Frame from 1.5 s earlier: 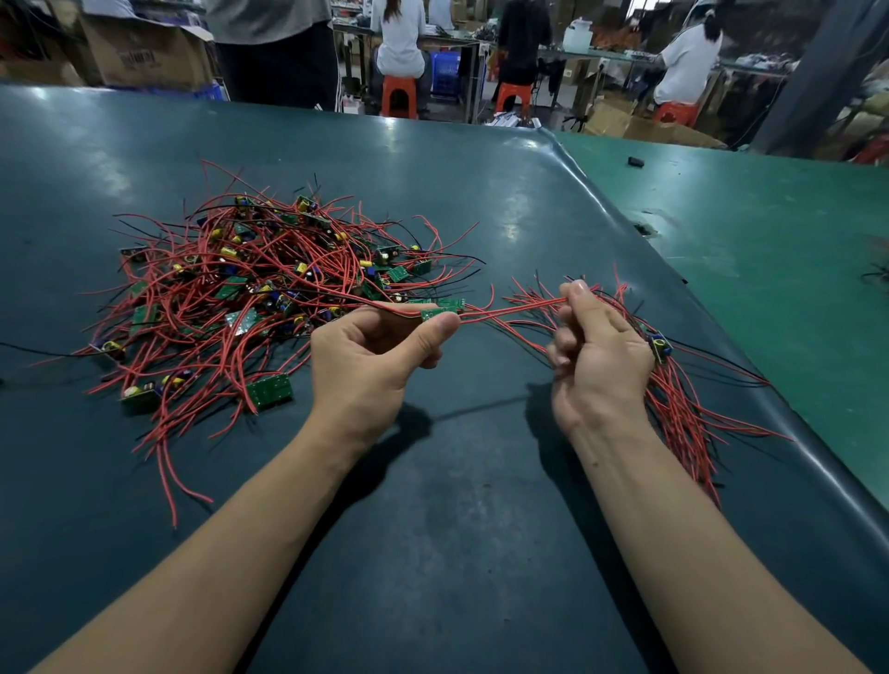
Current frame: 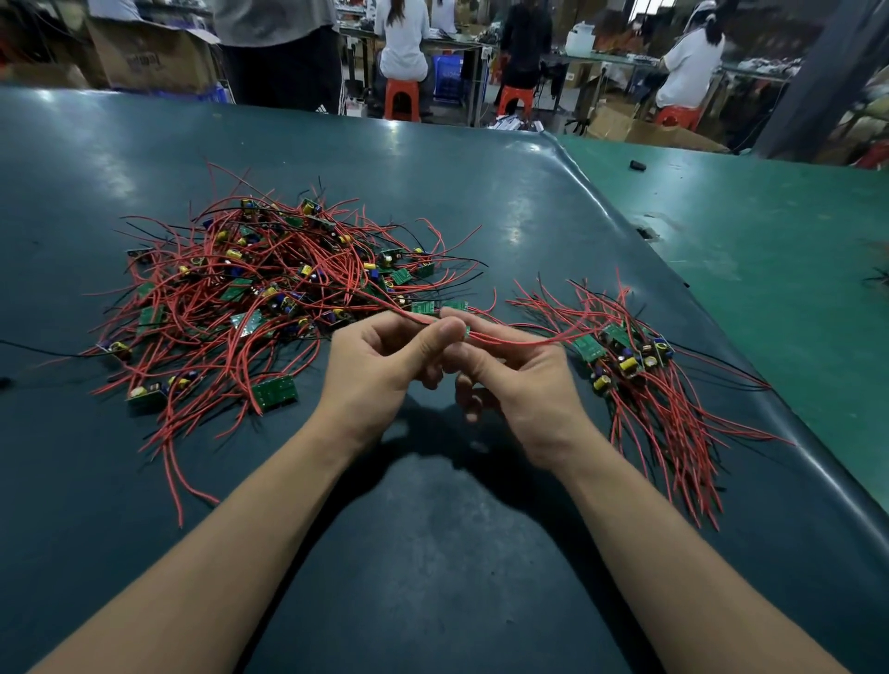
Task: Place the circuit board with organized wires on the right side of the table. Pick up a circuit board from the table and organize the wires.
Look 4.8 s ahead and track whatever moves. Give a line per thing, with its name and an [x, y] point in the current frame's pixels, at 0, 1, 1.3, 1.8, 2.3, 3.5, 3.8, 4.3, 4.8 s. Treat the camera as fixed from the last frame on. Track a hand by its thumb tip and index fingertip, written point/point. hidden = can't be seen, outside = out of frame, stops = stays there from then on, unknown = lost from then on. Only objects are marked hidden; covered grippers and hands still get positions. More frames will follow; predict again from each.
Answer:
small green circuit board with red and black wires: [453, 338] [649, 342] stops
small green circuit board with red and black wires: [275, 393] hidden hidden [374, 334] [474, 347] [468, 333] [461, 335] [463, 341] [452, 325]
left hand: [456, 327]/[453, 336] [330, 326]/[295, 298] [314, 329]/[271, 301] [368, 333]/[348, 281] [447, 350]/[453, 326] [457, 334]/[442, 322] [460, 345]/[434, 330] [465, 357]/[440, 345] [441, 330]/[432, 320]
right hand: [447, 355]/[439, 312] [556, 299]/[540, 321] [548, 303]/[529, 324] [536, 308]/[521, 329] [472, 319]/[455, 343] [495, 323]/[499, 329] [478, 320]/[485, 332] [488, 320]/[475, 332] [488, 312]/[480, 326]

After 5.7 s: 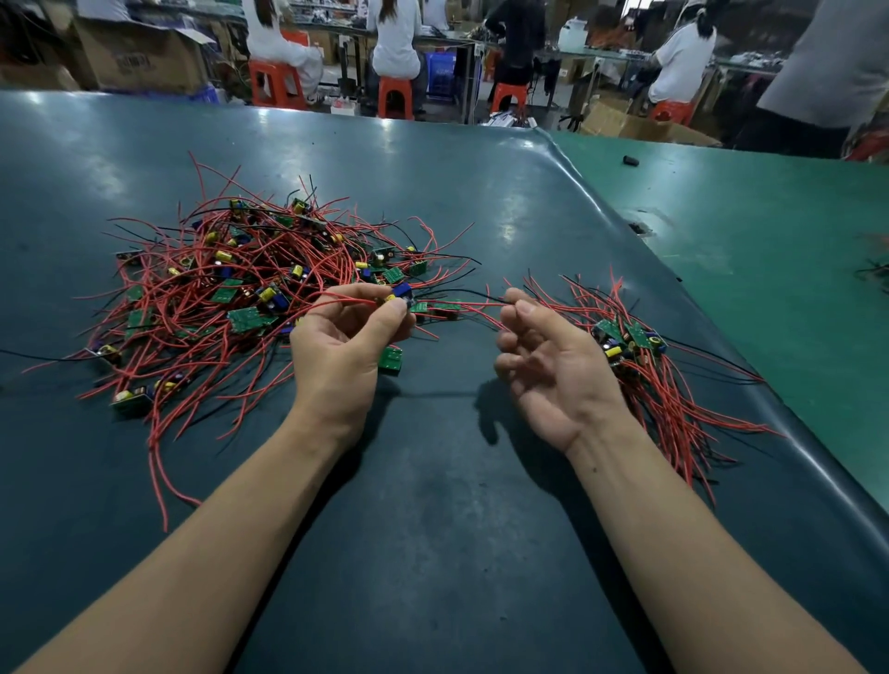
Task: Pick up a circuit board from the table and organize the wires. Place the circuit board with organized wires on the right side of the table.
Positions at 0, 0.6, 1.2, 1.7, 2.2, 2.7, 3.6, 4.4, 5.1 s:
small green circuit board with red and black wires: [403, 295] [440, 320] [442, 326] [433, 317] [441, 324] [399, 296] [454, 331] [446, 334] [466, 324]
left hand: [396, 303]/[388, 295] [437, 330]/[431, 320] [438, 335]/[434, 327] [430, 328]/[426, 318] [437, 333]/[430, 325] [403, 300]/[391, 275] [454, 342]/[451, 304] [447, 342]/[433, 314] [443, 332]/[447, 276]
right hand: [505, 308]/[495, 300] [499, 302]/[477, 309] [546, 288]/[525, 297] [519, 291]/[490, 305] [539, 289]/[518, 294] [545, 282]/[540, 277] [480, 305]/[474, 312] [567, 282]/[547, 301] [459, 322]/[444, 340]

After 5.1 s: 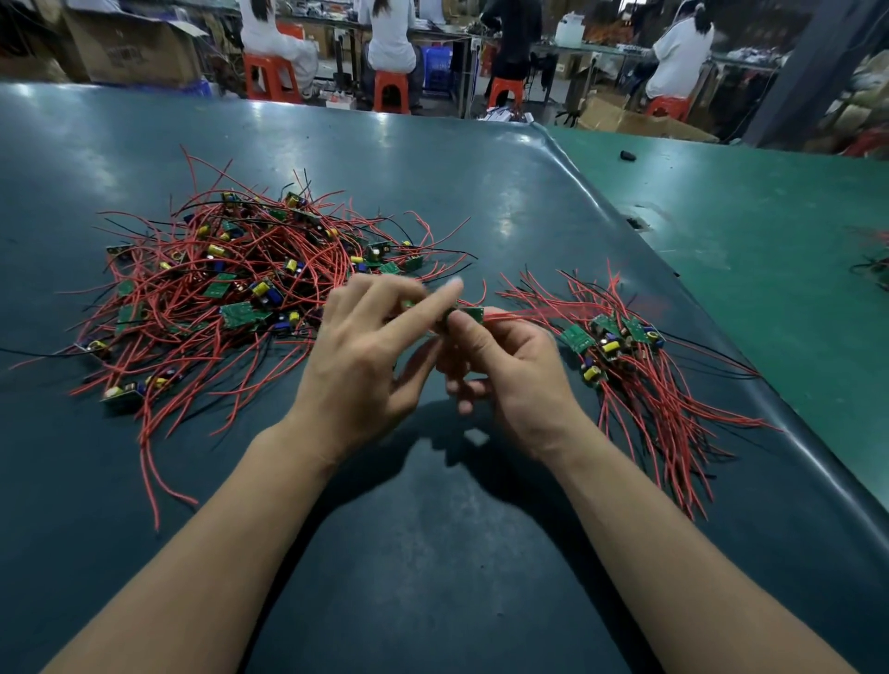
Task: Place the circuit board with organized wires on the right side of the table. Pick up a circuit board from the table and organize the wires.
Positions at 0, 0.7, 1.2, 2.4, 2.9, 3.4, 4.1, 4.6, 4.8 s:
small green circuit board with red and black wires: [463, 318] [720, 391] stops
small green circuit board with red and black wires: [385, 357] [385, 357] [378, 342] [449, 318] [438, 323] [450, 330] [434, 320] [438, 323] [443, 326]
left hand: [439, 327]/[443, 269] [330, 315]/[315, 310] [405, 344]/[387, 333] [432, 332]/[431, 324] [443, 334]/[415, 320] [451, 341]/[424, 334] [434, 332]/[407, 327] [441, 334]/[412, 328] [447, 339]/[418, 333]
right hand: [455, 317]/[441, 335] [561, 289]/[542, 297] [507, 313]/[494, 310] [487, 308]/[476, 309] [468, 312]/[467, 328] [491, 300]/[468, 325] [552, 287]/[534, 298] [457, 315]/[448, 319] [477, 305]/[463, 317]

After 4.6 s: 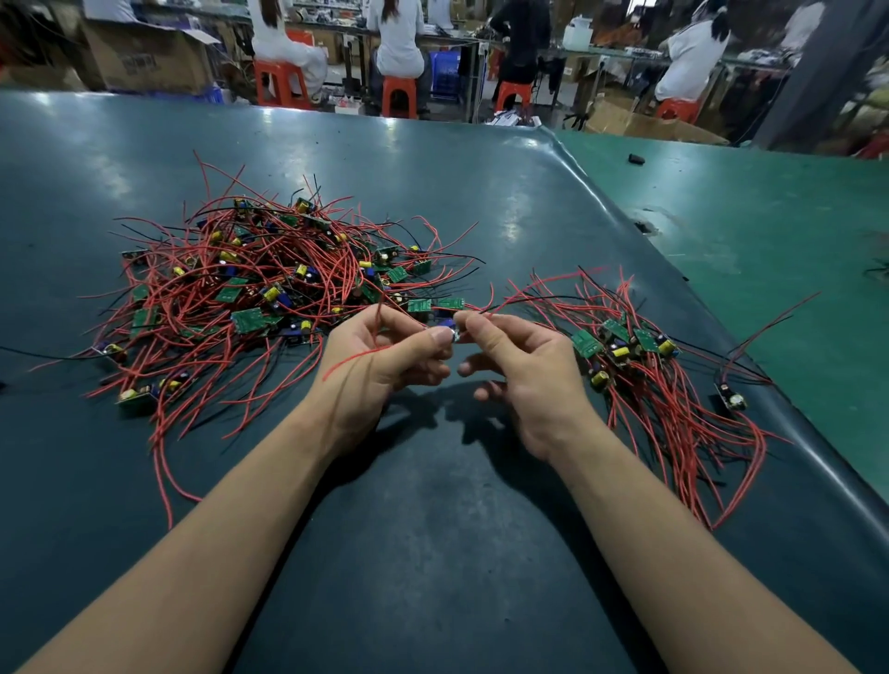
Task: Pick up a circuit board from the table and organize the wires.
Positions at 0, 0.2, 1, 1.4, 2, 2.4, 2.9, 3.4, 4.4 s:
small green circuit board with red and black wires: [446, 328] [451, 331] [444, 319] [455, 326] [404, 289] [341, 283] [449, 332] [458, 368] [457, 374]
left hand: [449, 339]/[420, 333] [455, 344]/[426, 338] [446, 332]/[420, 327] [460, 339]/[428, 336] [399, 299]/[393, 279] [322, 250]/[350, 269] [444, 321]/[439, 329] [469, 351]/[456, 359] [468, 358]/[448, 368]
right hand: [465, 320]/[456, 324] [485, 310]/[470, 322] [467, 318]/[459, 321] [501, 301]/[490, 307] [544, 288]/[530, 301] [499, 292]/[507, 366] [464, 323]/[442, 316] [495, 314]/[476, 318] [531, 304]/[527, 284]

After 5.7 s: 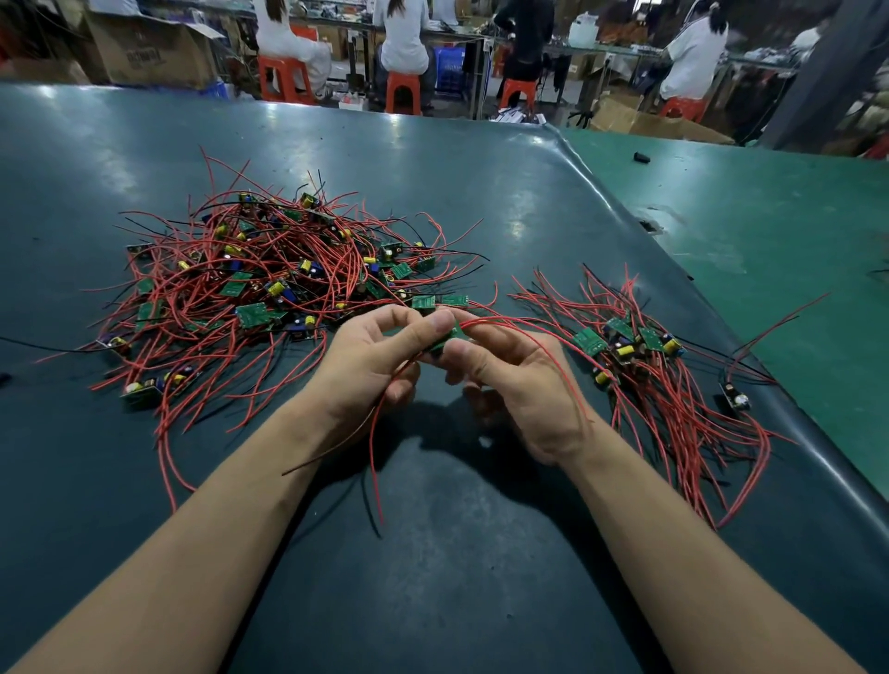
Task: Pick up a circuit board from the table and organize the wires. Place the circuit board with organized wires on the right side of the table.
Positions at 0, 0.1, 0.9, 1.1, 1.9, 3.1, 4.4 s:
small green circuit board with red and black wires: [447, 341] [448, 339] [640, 309] [631, 312] [592, 325] stops
small green circuit board with red and black wires: [256, 315] [256, 315] [256, 315] [256, 315] hidden [473, 350] [445, 340]
left hand: [441, 316]/[439, 326] [442, 314]/[439, 329] [368, 289]/[392, 284] [374, 300]/[383, 298] [290, 324]/[271, 292] [463, 340]/[463, 354] [435, 336]/[434, 359]
right hand: [451, 350]/[438, 323] [449, 348]/[441, 329] [647, 304]/[618, 317] [648, 310]/[608, 309] [522, 297]/[497, 350] [476, 324]/[480, 336] [462, 330]/[454, 320]

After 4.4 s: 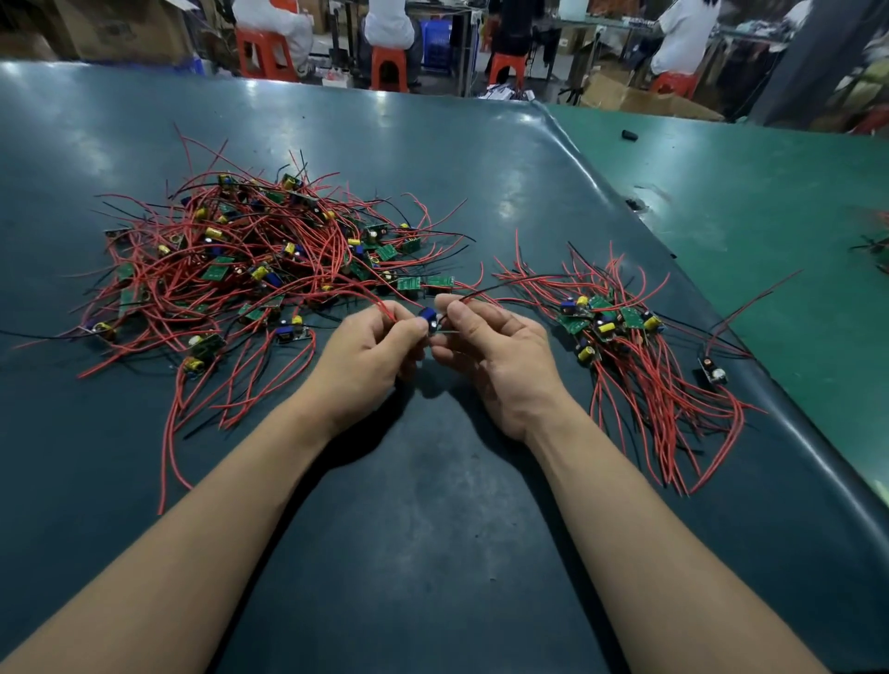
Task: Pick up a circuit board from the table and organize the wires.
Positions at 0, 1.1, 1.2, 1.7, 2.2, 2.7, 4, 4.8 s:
small green circuit board with red and black wires: [429, 320] [408, 307] [415, 313] [433, 319] [414, 314] hidden [430, 298] [415, 294]
left hand: [421, 316]/[420, 339] [410, 295]/[397, 322] [416, 300]/[406, 327] [434, 310]/[416, 341] [421, 302]/[402, 338] [406, 308]/[389, 307] [440, 307]/[414, 302] [412, 288]/[394, 296]
right hand: [447, 310]/[438, 301] [529, 273]/[514, 288] [529, 276]/[518, 292] [455, 299]/[439, 314] [542, 267]/[520, 282] [397, 327]/[402, 292] [453, 288]/[434, 296] [469, 277]/[446, 293]

